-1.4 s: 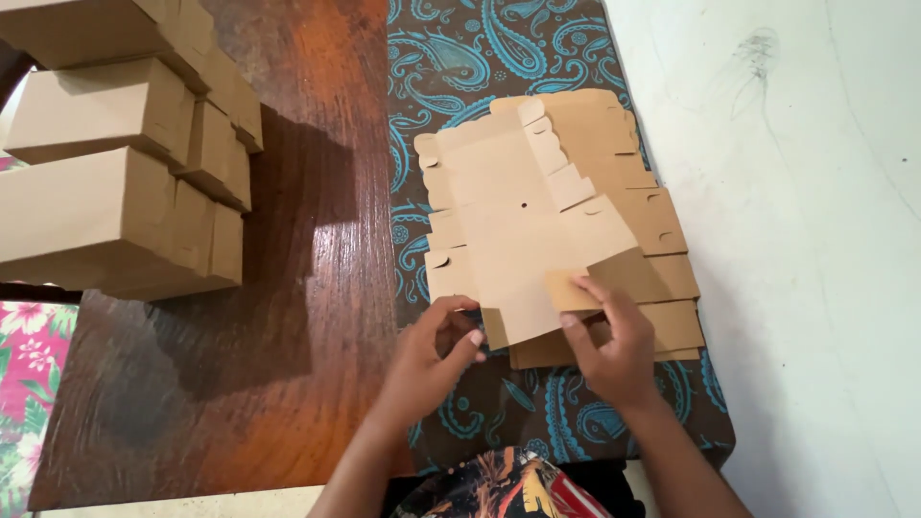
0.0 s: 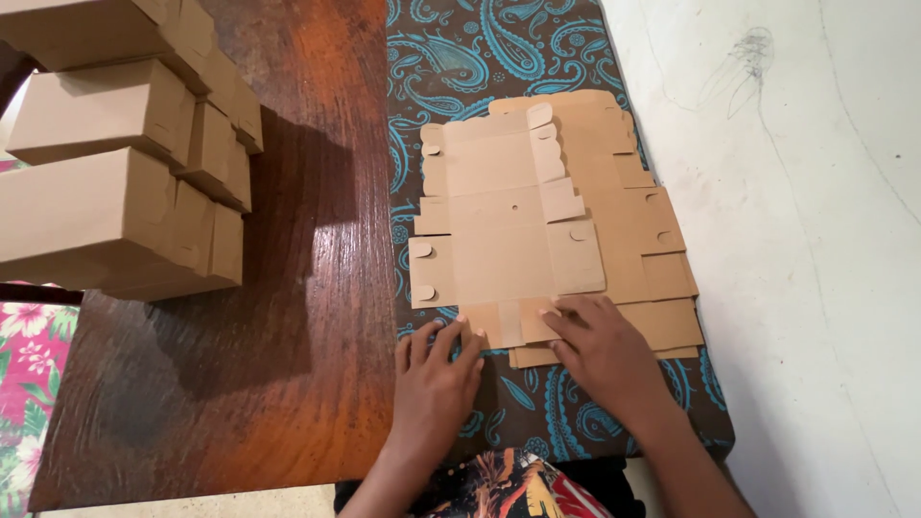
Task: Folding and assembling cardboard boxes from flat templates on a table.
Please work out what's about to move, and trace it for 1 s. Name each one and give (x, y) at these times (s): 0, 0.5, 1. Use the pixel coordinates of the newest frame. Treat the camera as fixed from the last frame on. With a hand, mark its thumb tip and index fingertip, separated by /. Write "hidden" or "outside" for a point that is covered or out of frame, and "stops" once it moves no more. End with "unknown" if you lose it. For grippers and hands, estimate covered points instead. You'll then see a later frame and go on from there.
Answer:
right hand: (554, 343)/(548, 318) (553, 351)/(552, 341) (552, 347)/(552, 339)

